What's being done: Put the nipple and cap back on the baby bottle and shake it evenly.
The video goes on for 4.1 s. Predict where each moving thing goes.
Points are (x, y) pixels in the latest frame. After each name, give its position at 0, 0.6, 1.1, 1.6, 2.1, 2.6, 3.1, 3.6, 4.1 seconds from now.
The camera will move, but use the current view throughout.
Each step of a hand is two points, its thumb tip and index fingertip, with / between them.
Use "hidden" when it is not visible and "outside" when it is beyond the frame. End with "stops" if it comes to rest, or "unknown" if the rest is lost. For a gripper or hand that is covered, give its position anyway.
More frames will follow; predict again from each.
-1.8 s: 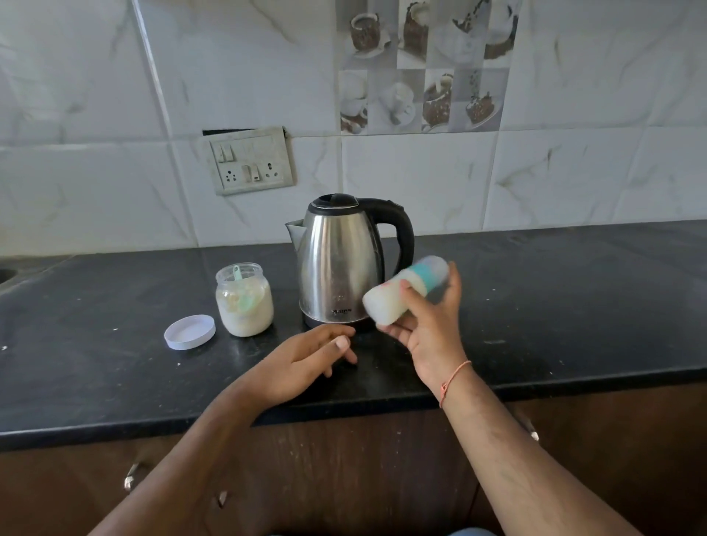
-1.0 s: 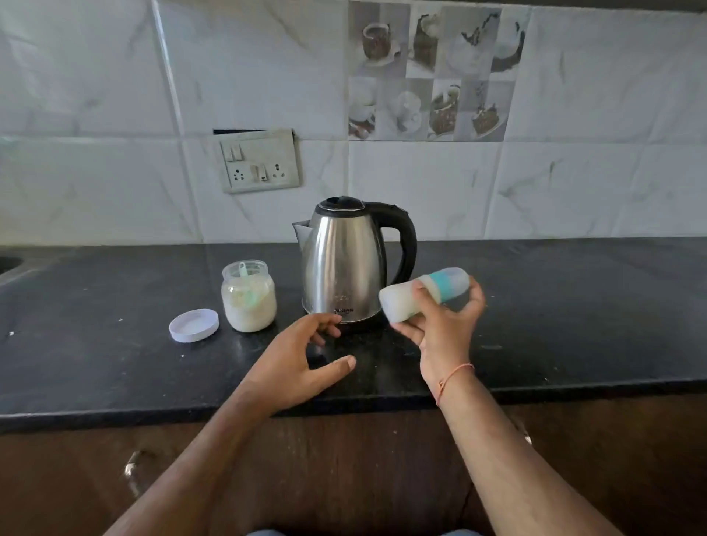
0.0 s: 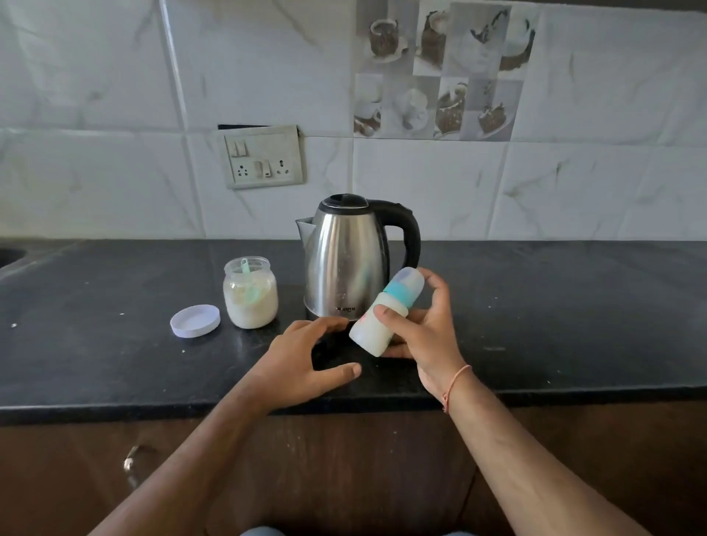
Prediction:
baby bottle with teal collar and clear cap: (388, 312) (439, 295) (425, 296) (424, 295) (414, 301) (412, 302) (407, 305) (403, 306) (408, 303)
right hand: (397, 289)/(432, 277) (423, 285)/(465, 283) (414, 286)/(456, 279) (414, 288)/(456, 280) (409, 289)/(449, 277) (408, 290)/(447, 277) (404, 293)/(441, 278) stops

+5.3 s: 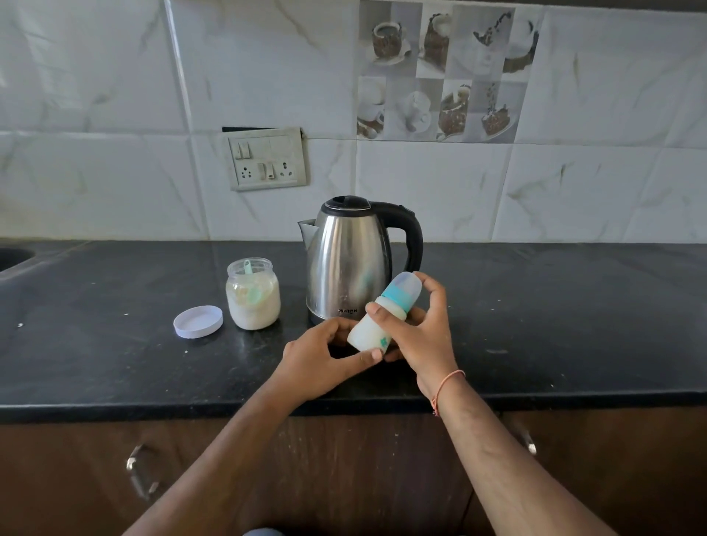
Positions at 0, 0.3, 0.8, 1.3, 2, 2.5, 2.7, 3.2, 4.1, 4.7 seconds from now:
baby bottle with teal collar and clear cap: (386, 314) (369, 306) (418, 293) (396, 310) (443, 299) (457, 301) (439, 299) (426, 301) (444, 300) (390, 319)
left hand: (383, 354)/(364, 330) (355, 332)/(360, 338) (357, 339)/(356, 318) (377, 369)/(350, 312) (376, 364)/(349, 311) (374, 364)/(349, 310) (375, 363)/(350, 310) (376, 368)/(351, 312) stops
right hand: (371, 306)/(413, 275) (381, 301)/(398, 274) (409, 292)/(450, 270) (392, 300)/(422, 274) (432, 284)/(467, 280) (443, 287)/(475, 285) (428, 289)/(466, 281) (421, 291)/(458, 278) (436, 286)/(468, 282) (404, 294)/(431, 280)

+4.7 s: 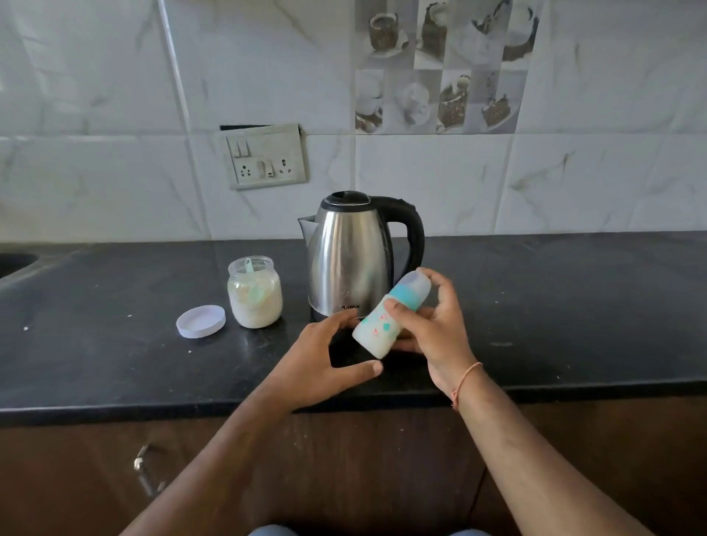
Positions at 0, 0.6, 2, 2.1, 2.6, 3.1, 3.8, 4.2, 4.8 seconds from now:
baby bottle with teal collar and clear cap: (392, 314) (452, 292) (369, 304) (366, 304) (394, 309) (472, 285) (466, 278) stops
left hand: (381, 366)/(356, 311) (379, 361)/(354, 308) (362, 337)/(366, 325) (365, 340)/(362, 322) (374, 357)/(356, 314) (371, 354)/(354, 315) (372, 353)/(356, 315) (372, 354)/(360, 321) (354, 351)/(354, 344)
right hand: (406, 288)/(433, 274) (441, 280)/(469, 281) (370, 319)/(373, 293) (368, 319)/(373, 293) (384, 329)/(398, 291) (461, 304)/(477, 280) (454, 309)/(468, 281) (445, 312)/(477, 272) (353, 336)/(352, 326)

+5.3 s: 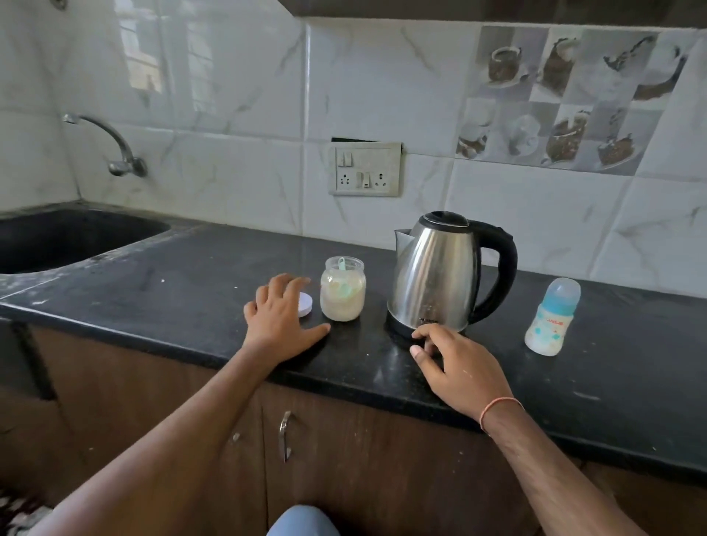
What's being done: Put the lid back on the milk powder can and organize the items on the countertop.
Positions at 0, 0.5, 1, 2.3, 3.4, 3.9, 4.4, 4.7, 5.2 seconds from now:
clear milk powder jar: (342, 290) (342, 290) (342, 290) (344, 290) (422, 334) stops
round pale lavender jar lid: (302, 304) (299, 314) (395, 332) (429, 335) (437, 300) (425, 306) stops
left hand: (330, 325)/(305, 280) (321, 314)/(291, 292) (406, 331)/(395, 295) (365, 321)/(331, 272) (442, 378)/(422, 323) stops
right hand: (417, 347)/(416, 338) (417, 346)/(418, 339) (399, 376)/(420, 302) (412, 356)/(426, 306) (432, 321)/(417, 275) (421, 323)/(401, 290) (427, 316)/(407, 282) (420, 308)/(405, 277) (423, 312)/(406, 280)

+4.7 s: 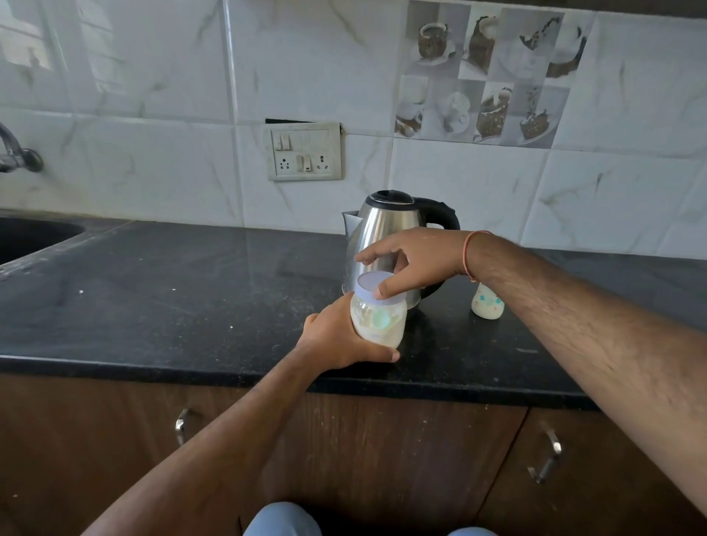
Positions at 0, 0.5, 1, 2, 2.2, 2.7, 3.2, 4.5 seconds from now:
clear milk powder jar: (379, 316) (379, 317) (379, 316) (375, 320) (376, 319) (377, 318) (375, 319) (299, 288)
round pale lavender jar lid: (379, 286) (379, 287) (378, 284) (372, 287) (373, 286) (374, 290) (372, 290) (298, 262)
left hand: (400, 354)/(376, 303) (402, 355)/(377, 302) (402, 356)/(377, 302) (399, 358)/(371, 305) (399, 359)/(372, 306) (401, 353)/(381, 310) (400, 354)/(375, 308) (313, 318)/(286, 278)
right hand: (374, 289)/(357, 260) (378, 292)/(358, 263) (363, 287)/(364, 267) (352, 288)/(369, 284) (351, 291)/(369, 285) (354, 299)/(362, 280) (352, 293)/(361, 283) (386, 302)/(424, 266)

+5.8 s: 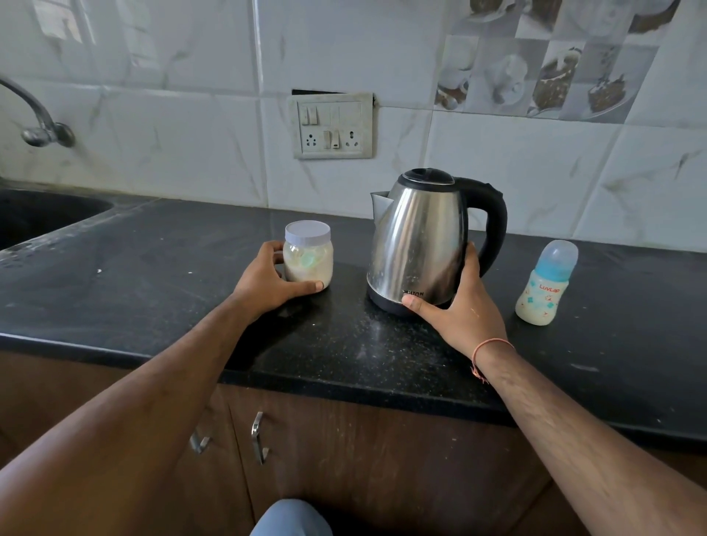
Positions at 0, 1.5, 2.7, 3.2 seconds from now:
baby bottle with teal collar and clear cap: (547, 283) (541, 279) (539, 270) (539, 270)
left hand: (322, 285)/(286, 247) (323, 306)/(276, 280) (395, 322)/(390, 281) (397, 324)/(395, 277)
right hand: (403, 297)/(467, 238) (532, 304)/(579, 278) (406, 322)/(426, 273) (405, 321)/(421, 273)

